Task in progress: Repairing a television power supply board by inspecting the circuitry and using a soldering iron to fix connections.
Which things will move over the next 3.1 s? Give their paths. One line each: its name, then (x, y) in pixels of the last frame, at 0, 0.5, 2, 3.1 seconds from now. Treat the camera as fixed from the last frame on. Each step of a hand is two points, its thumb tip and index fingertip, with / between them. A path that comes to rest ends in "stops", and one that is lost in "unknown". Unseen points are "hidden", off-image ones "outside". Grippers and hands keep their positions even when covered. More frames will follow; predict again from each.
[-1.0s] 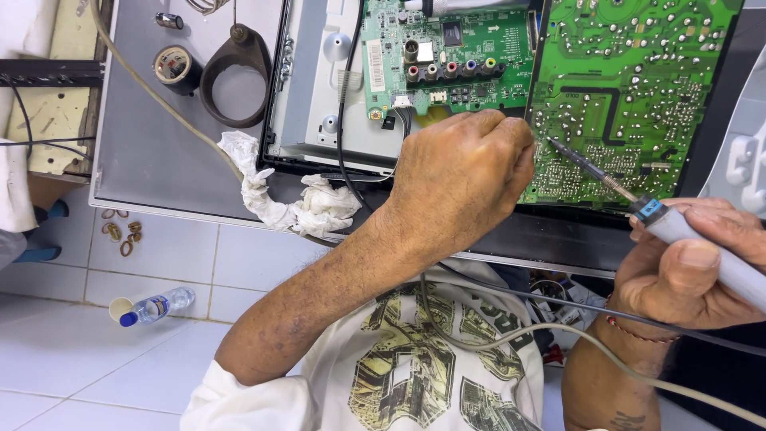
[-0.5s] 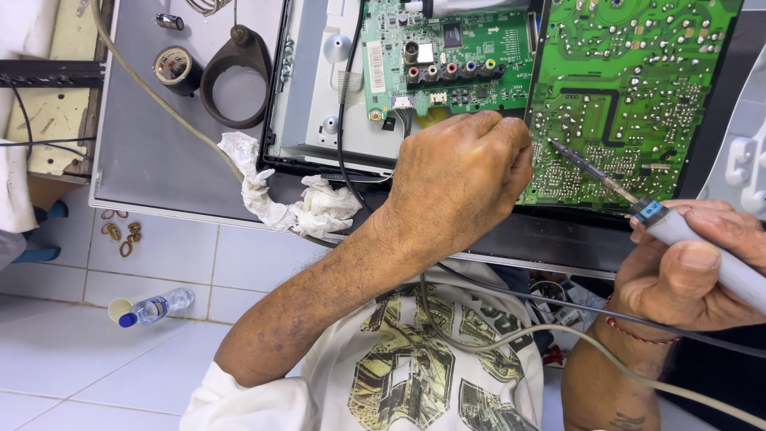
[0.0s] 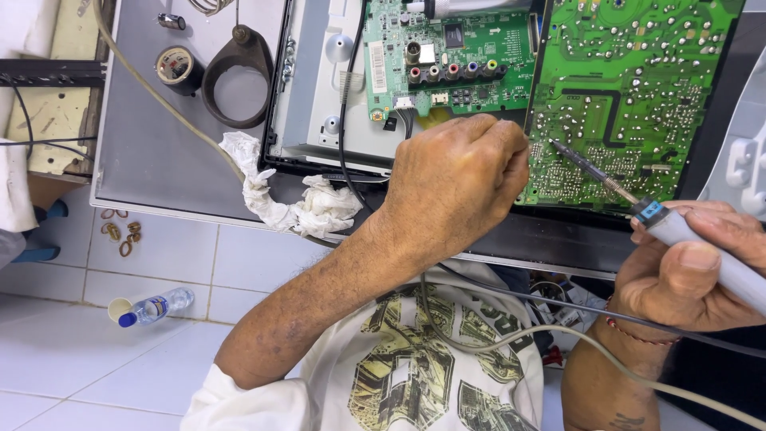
grey and blue soldering iron: (666, 224) (665, 224) (706, 198) (715, 187)
thin piece of solder wire: (535, 139) (533, 139) (527, 130) (525, 126)
left hand: (522, 150)/(511, 156) (518, 151)/(509, 156) (515, 139)/(510, 135) (509, 130)/(506, 133)
right hand: (694, 243)/(700, 226) (696, 243)/(701, 225) (749, 219)/(730, 195) (757, 207)/(738, 174)

